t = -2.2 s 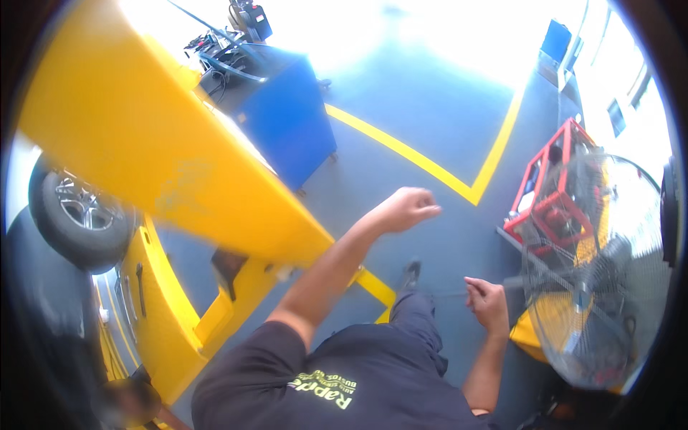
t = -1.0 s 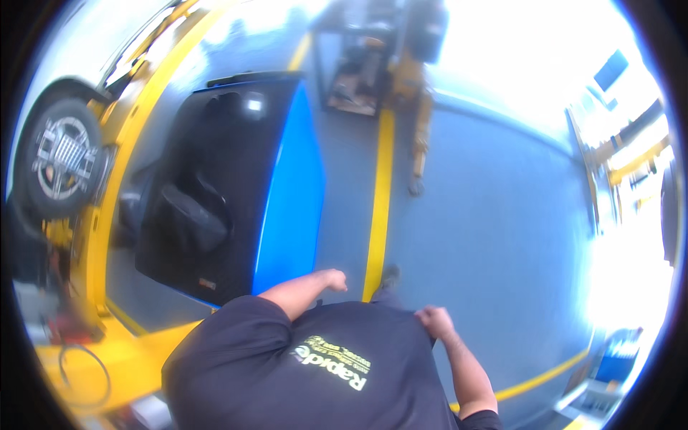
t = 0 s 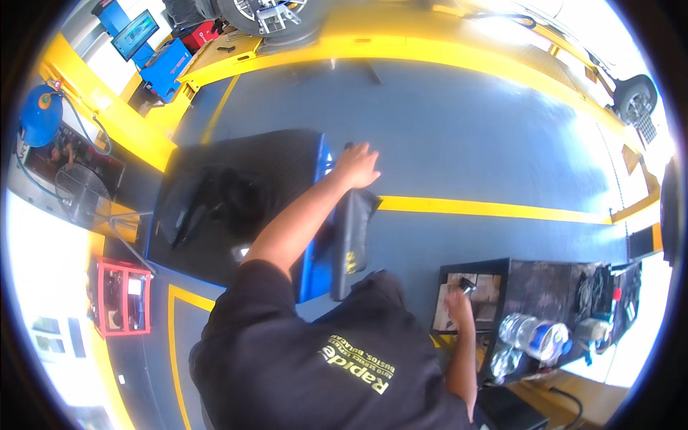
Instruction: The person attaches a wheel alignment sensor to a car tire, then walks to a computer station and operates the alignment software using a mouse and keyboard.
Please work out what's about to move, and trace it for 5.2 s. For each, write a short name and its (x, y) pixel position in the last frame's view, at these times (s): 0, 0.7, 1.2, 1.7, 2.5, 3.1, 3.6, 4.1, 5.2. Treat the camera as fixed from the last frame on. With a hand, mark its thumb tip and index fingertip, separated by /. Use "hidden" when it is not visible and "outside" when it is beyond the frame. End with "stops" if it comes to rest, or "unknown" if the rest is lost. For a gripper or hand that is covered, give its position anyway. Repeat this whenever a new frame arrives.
black wheel chock: hidden hidden (624, 95) (626, 98) (628, 101) (625, 104) (624, 105) (622, 105) (617, 110)
left hand: (377, 172)/(372, 156) (474, 104)/(466, 94) (552, 124)/(547, 123) (598, 115)/(595, 114) (614, 110)/(611, 101) (613, 110)/(610, 102) (612, 110)/(609, 103) (612, 110)/(609, 102) (610, 103)/(607, 100)
right hand: (447, 295)/(448, 297) (482, 236)/(480, 239) (525, 219)/(524, 221) (585, 192)/(583, 194) (624, 191)/(623, 192) (617, 183)/(616, 184) (620, 170)/(619, 172) (620, 172)/(619, 175) (631, 175)/(630, 177)

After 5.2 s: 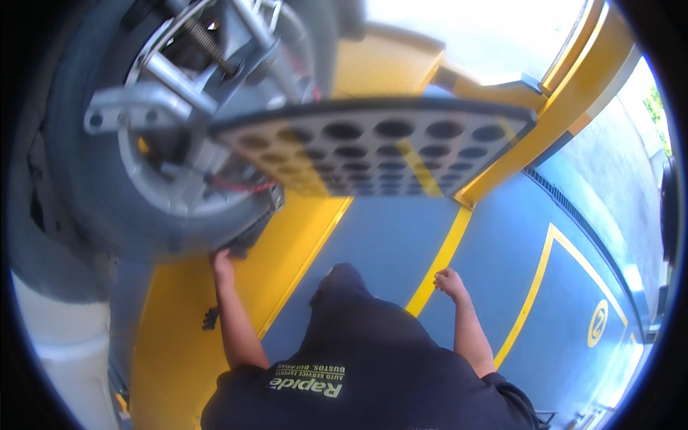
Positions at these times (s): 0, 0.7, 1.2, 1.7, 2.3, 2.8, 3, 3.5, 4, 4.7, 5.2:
black wheel chock: (248, 236) (252, 236) (255, 235) (264, 242) (237, 242) (233, 246) (233, 246) hidden hidden hidden hidden
black wheel chock: hidden (326, 113) hidden hidden hidden hidden (333, 112) (331, 119) (338, 106) (381, 78) (382, 78)
car wheel with silver rim: (183, 124) (183, 124) (183, 124) (183, 124) (183, 124) (183, 124) (183, 124) (183, 124) (183, 124) (234, 94) (218, 97)
alignment clamp with dotted target board: (290, 134) (290, 134) (290, 134) (290, 134) (290, 134) (290, 134) (290, 134) (290, 134) (290, 134) (330, 174) (330, 179)
left hand: (224, 246)/(220, 234) (216, 250)/(216, 244) (243, 251)/(238, 252) (260, 263)/(257, 266) (209, 222)/(204, 219) (226, 269)/(222, 273) (318, 292)/(310, 294) (436, 277)/(434, 285) (404, 165)/(400, 174) (291, 12)/(262, 18) (284, 9)/(264, 28)
right hand: (435, 274)/(436, 274) (364, 111)/(360, 102) (325, 108)/(315, 98) (331, 94)/(325, 85) (333, 91)/(327, 84) (317, 113)/(307, 107) (330, 120)/(315, 115) (333, 124)/(314, 118) (335, 120)/(319, 102) (392, 88)/(370, 68) (391, 88)/(369, 69)

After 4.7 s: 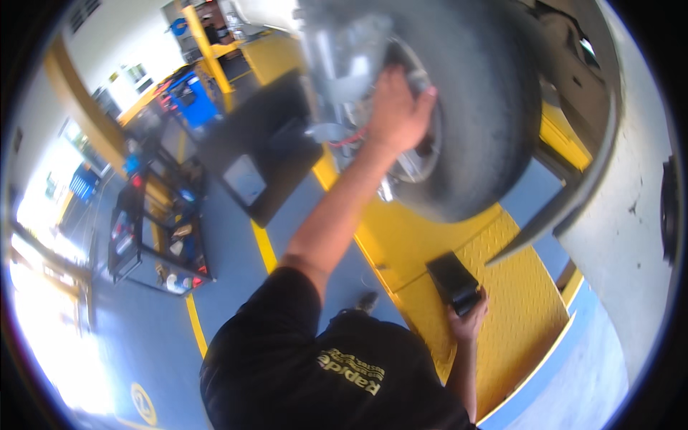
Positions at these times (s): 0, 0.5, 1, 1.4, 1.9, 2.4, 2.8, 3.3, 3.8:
car wheel with silver rim: (435, 113) (430, 100) (432, 101) (429, 102) (433, 106) (439, 108) (440, 104) (453, 102) (458, 105)
alignment clamp with dotted target board: (301, 129) (303, 134) (305, 135) (301, 134) (300, 136) (302, 140) (305, 141) (307, 142) (314, 140)
left hand: (429, 93)/(401, 67) (417, 81)/(414, 81) (421, 92)/(413, 81) (400, 120)/(383, 83) (417, 94)/(411, 74) (427, 84)/(424, 93) (446, 98)/(431, 101) (472, 126)/(428, 71) (506, 107)/(462, 65)

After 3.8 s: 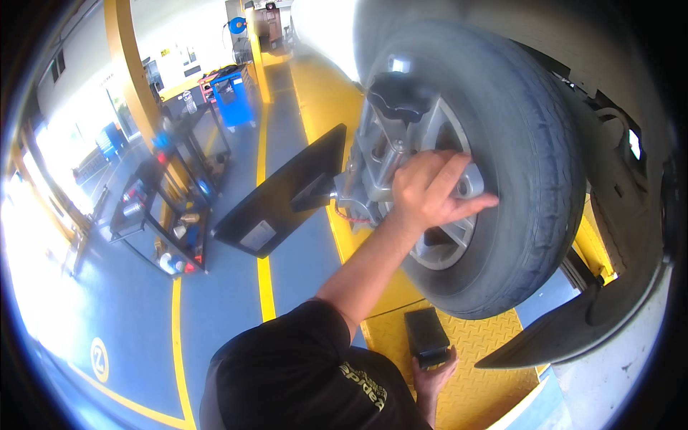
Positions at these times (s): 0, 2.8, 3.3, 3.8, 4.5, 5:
black wheel chock: (428, 336) (403, 328) stops
car wheel with silver rim: (468, 177) (469, 174) (475, 187) (467, 192) (447, 175) (452, 170)
alignment clamp with dotted target board: (333, 188) (328, 188) (329, 185) (319, 170) (307, 153) (310, 158)
red bungee cord with hook: (353, 218) (353, 218) (353, 218) (307, 197) (326, 193) (332, 174)
left hand: (492, 198)/(462, 158) (469, 187)/(446, 162) (467, 161)/(438, 138) (431, 115)/(408, 94) (398, 73)/(380, 71) (405, 81)/(384, 73)
right hand: (416, 360)/(453, 346) outside (330, 305)/(331, 292) (316, 236)/(322, 227) (360, 256)/(366, 245) (412, 225)/(394, 201)

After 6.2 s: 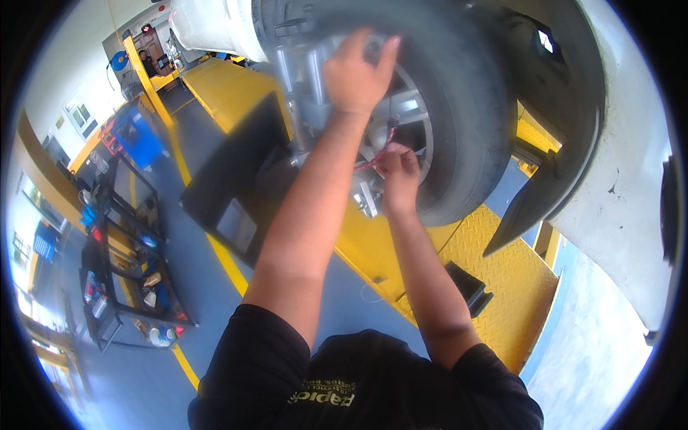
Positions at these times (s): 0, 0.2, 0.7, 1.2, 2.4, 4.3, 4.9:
black wheel chock: (468, 288) (468, 288) (463, 290) (419, 227) hidden hidden hidden
car wheel with silver rim: (409, 116) (406, 118) (393, 105) (385, 114) (385, 114) hidden hidden
alignment clamp with dotted target board: (277, 153) (277, 152) (288, 159) (288, 168) (288, 168) hidden hidden
left hand: (398, 40)/(370, 33) (397, 41)/(368, 32) (394, 41)/(364, 31) (355, 310)/(353, 291) (198, 288)/(201, 288) (148, 155)/(149, 157) (124, 168)/(125, 173)
right hand: (391, 146)/(388, 147) (400, 256)/(403, 247) (465, 309)/(487, 283) (414, 235)/(442, 212) (286, 289)/(295, 290) (174, 116)/(176, 118) (112, 119)/(111, 118)

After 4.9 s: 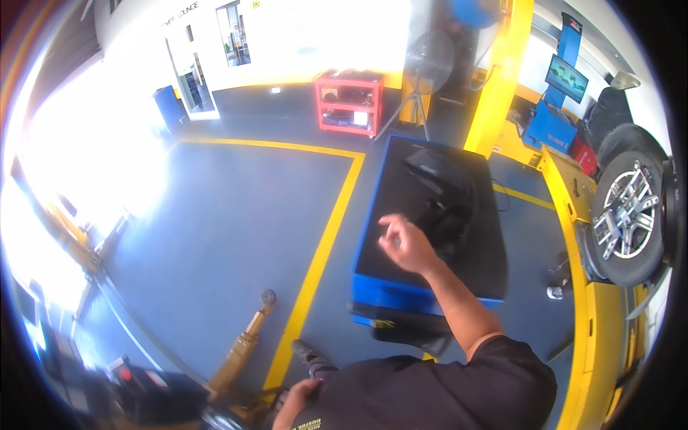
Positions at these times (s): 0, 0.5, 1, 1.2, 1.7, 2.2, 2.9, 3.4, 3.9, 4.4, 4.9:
left hand: (315, 376)/(311, 384) (236, 310)/(235, 315) (253, 224)/(248, 224) (267, 195)/(263, 196) (293, 150)/(292, 152) (354, 132)/(353, 134) (408, 121)/(406, 122) (461, 120)/(459, 120) (485, 131)/(483, 131) (530, 138)/(529, 140) (542, 116)/(540, 118)
right hand: (387, 242)/(388, 227) (340, 238)/(339, 241) (305, 157)/(306, 159) (304, 149)/(305, 151) (349, 223)/(348, 227) (375, 185)/(374, 187) (445, 151)/(444, 154) (486, 158)/(485, 159) (513, 162)/(512, 164) (547, 173)/(545, 174) (571, 153)/(570, 155)

